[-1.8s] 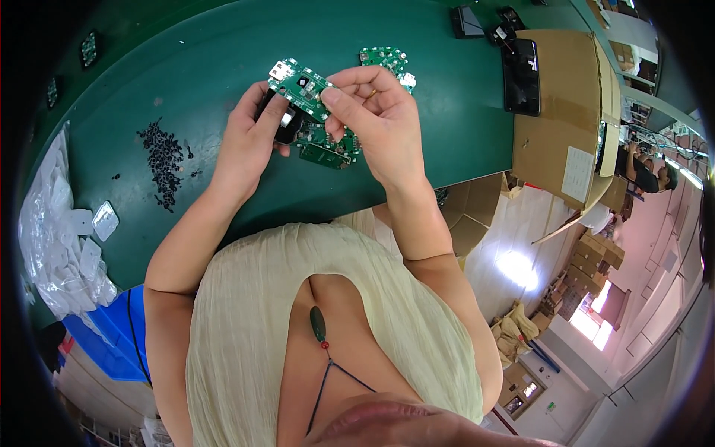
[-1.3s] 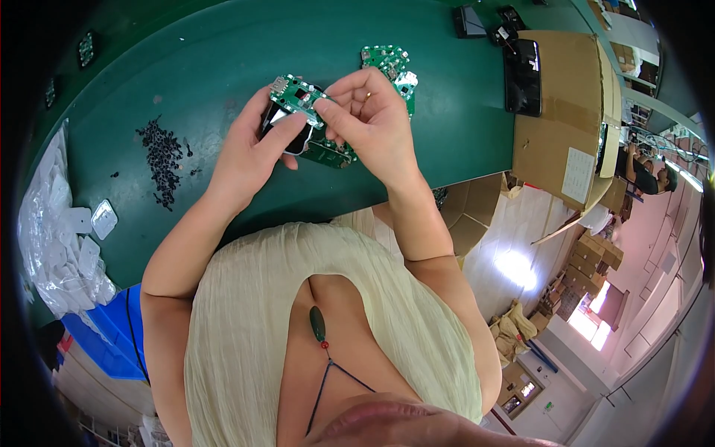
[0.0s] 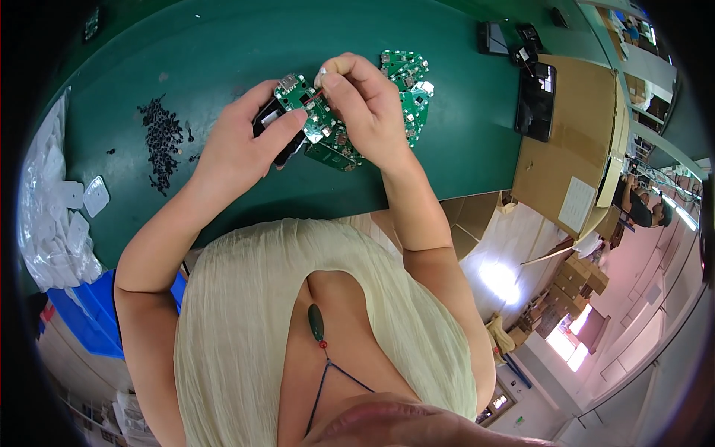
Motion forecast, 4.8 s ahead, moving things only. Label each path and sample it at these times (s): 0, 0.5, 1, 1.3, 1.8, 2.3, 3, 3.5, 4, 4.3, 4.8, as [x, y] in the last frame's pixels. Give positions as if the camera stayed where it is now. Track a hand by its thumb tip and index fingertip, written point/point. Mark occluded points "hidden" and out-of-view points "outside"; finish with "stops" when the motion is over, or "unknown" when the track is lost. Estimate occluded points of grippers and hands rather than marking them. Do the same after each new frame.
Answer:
black plastic casing: [279, 130] [261, 114] [228, 87] [228, 82] [283, 94] [294, 116] [296, 115] [298, 113] [301, 113] [298, 120] [283, 112]
green circuit board: [304, 107] [275, 86] [243, 57] [245, 56] [313, 79] [326, 102] [326, 105] [327, 106] [327, 116] [322, 124] [310, 99]
left hand: [305, 108]/[302, 103] [293, 99]/[288, 78] [278, 69]/[281, 58] [279, 70]/[282, 56] [320, 91]/[322, 62] [333, 109]/[334, 92] [329, 108]/[328, 89] [330, 106]/[327, 87] [328, 109]/[324, 92] [324, 113]/[325, 101] [309, 95]/[319, 86]
right hand: [325, 78]/[317, 82] [308, 74]/[314, 67] [304, 52]/[317, 56] [317, 64]/[326, 66] [355, 90]/[362, 84] [359, 94]/[360, 84] [356, 110]/[353, 100] unknown

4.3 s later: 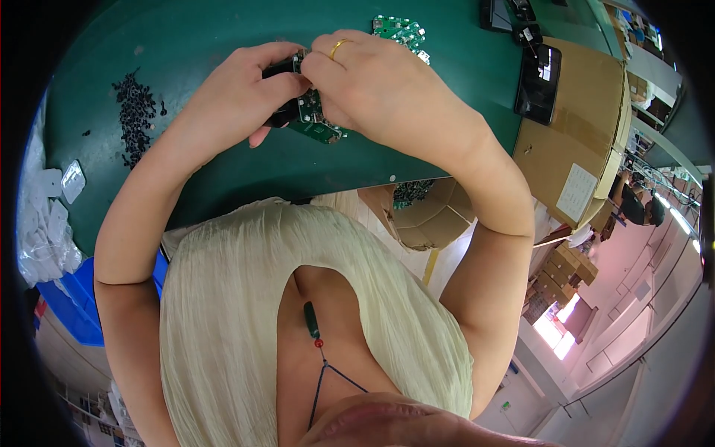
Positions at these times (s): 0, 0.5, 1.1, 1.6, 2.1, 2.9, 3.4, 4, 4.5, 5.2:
black plastic casing: [283, 91] [266, 82] [265, 71] [272, 49] [275, 51] [277, 51] [280, 16] hidden hidden hidden
green circuit board: [308, 95] [296, 69] [286, 91] [286, 79] [292, 68] [277, 51] [281, 18] hidden hidden hidden
black plastic casing: [522, 10] [522, 10] [522, 10] [522, 10] [522, 10] [522, 10] [522, 10] outside [381, 24] [264, 65]
left hand: [307, 79]/[311, 68] [291, 59]/[304, 52] [278, 52]/[292, 34] [261, 61]/[286, 25] [279, 49]/[283, 13] [265, 48]/[277, 20] [284, 10]/outside unknown
right hand: [328, 93]/[321, 73] [321, 94]/[315, 50] [284, 130]/[287, 62] [313, 79]/[307, 70] [310, 76]/[311, 65] [304, 51]/outside [297, 27]/outside [500, 7]/outside [405, 28]/[391, 3] [419, 64]/[435, 58]

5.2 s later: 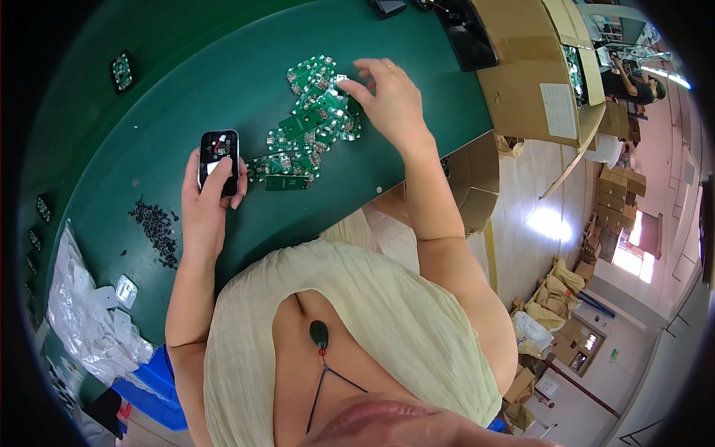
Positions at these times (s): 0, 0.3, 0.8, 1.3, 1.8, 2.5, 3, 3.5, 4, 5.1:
black plastic casing: [219, 162] [243, 157] [286, 161] [257, 143] [252, 149] [263, 156] [251, 154] [260, 162] [234, 145] [251, 157]
green circuit board: [344, 89] [348, 86] [297, 118] [286, 108] [309, 107] [275, 120] [268, 113] [273, 115] [279, 282] [266, 134]
left hand: [225, 156]/[228, 146] [244, 146]/[254, 139] [288, 153]/[299, 134] [254, 132]/[270, 121] [250, 136]/[264, 125] [260, 146]/[270, 127] [246, 141]/[260, 122] [253, 151]/[264, 124] [232, 133]/[242, 122] [253, 141]/[259, 121]
right hand: [349, 84]/[359, 70] [342, 82]/[347, 69] [302, 117]/[297, 104] [289, 130]/[283, 123] [320, 100]/[318, 95] [294, 131]/[290, 113] [292, 135]/[290, 122] [299, 128]/[298, 114] [292, 283]/[259, 265] [287, 122]/[292, 117]

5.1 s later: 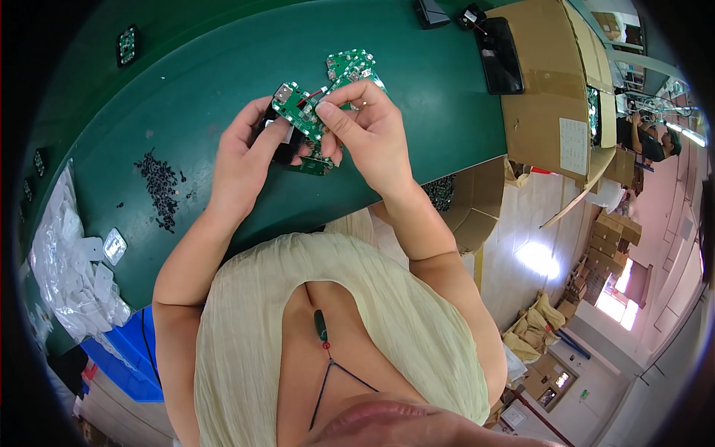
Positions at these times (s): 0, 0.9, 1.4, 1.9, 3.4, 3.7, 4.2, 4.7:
black plastic casing: [280, 131] [273, 141] [265, 138] [259, 139] [246, 131] [246, 133] [253, 151] [253, 151]
green circuit board: [301, 112] [296, 126] [287, 122] [282, 118] [270, 107] [275, 111] [281, 138] [279, 137]
left hand: [284, 117]/[292, 99] [298, 134]/[295, 110] [289, 131]/[285, 110] [287, 130]/[281, 107] [273, 118]/[265, 97] [273, 125]/[271, 106] [276, 136]/[282, 130] [276, 135]/[280, 135]
right hand: [323, 105]/[329, 102] [305, 116]/[301, 101] [305, 107]/[295, 100] [304, 108]/[299, 101] [291, 93]/[291, 84] [297, 97]/[296, 88] [312, 133]/[296, 126] [308, 135]/[297, 127]

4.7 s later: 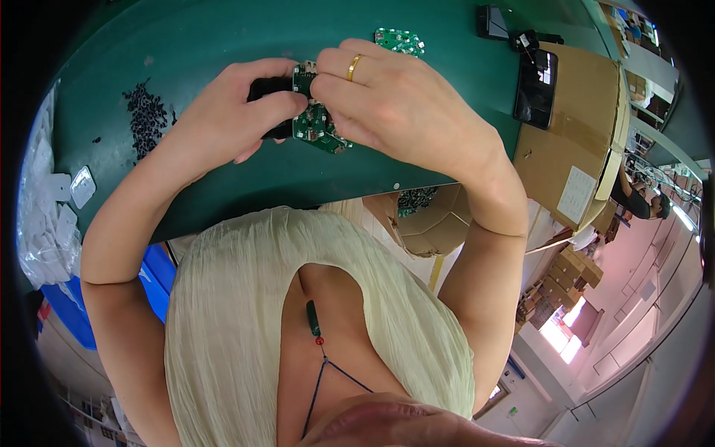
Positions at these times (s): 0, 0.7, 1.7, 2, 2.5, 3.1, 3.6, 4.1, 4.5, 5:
black plastic casing: [271, 107] [281, 111] [268, 109] [264, 86] [281, 68] [289, 70] [292, 67] [293, 45] [288, 38] [319, 30]
green circuit board: [308, 101] [311, 118] [297, 98] [287, 107] [300, 91] [300, 74] [295, 67] [292, 46] [284, 41] [309, 32]
left hand: [306, 98]/[306, 98] [306, 102]/[306, 97] [283, 55]/[305, 55] [287, 68]/[301, 46] [287, 72]/[285, 30] [265, 74]/[277, 27] [270, 75]/[277, 30] [292, 41]/[302, 11] [289, 35]/[290, 11] [304, 32]/[305, 14]
right hand: [341, 108]/[336, 97] [333, 118]/[322, 98] [296, 152]/[308, 59] [289, 160]/[296, 97] [311, 97]/[312, 91] [311, 76]/[315, 71] [309, 74]/[306, 67] [300, 64]/[319, 13] [297, 59]/[312, 4] [327, 36]/[339, 5]

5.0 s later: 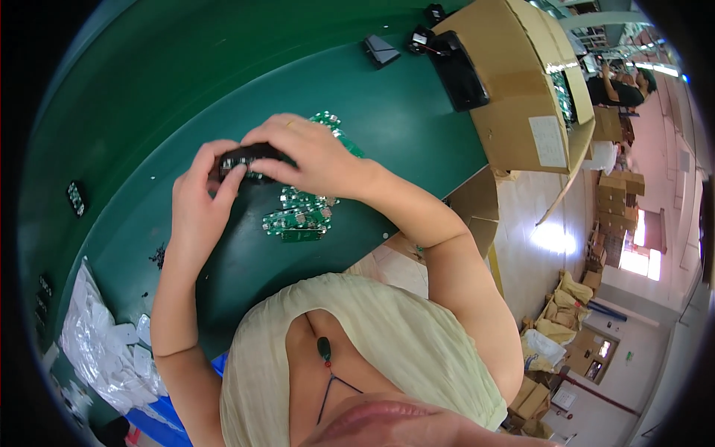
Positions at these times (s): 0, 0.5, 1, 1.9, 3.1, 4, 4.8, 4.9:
black plastic casing: [250, 162] [235, 159] [154, 115] [134, 119] stops
green circuit board: [246, 167] [235, 161] [154, 116] [134, 118] stops
black plastic casing: hidden hidden outside [267, 218] [266, 201] [275, 210] [281, 219] [279, 219]
green circuit board: hidden hidden hidden hidden [324, 166] [288, 168] [280, 194] [281, 192]
left hand: [243, 168]/[235, 154] [229, 166]/[223, 154] [156, 114]/[147, 128] [275, 213]/[271, 179] [257, 190]/[267, 182] [277, 199]/[281, 194] [283, 203]/[287, 194] [282, 203]/[287, 195]
right hand: [258, 163]/[249, 139] [248, 166]/[237, 130] outside [325, 142]/[321, 118] [327, 184]/[309, 169] [316, 170]/[308, 161] [308, 193]/[300, 194] [309, 193]/[300, 193]

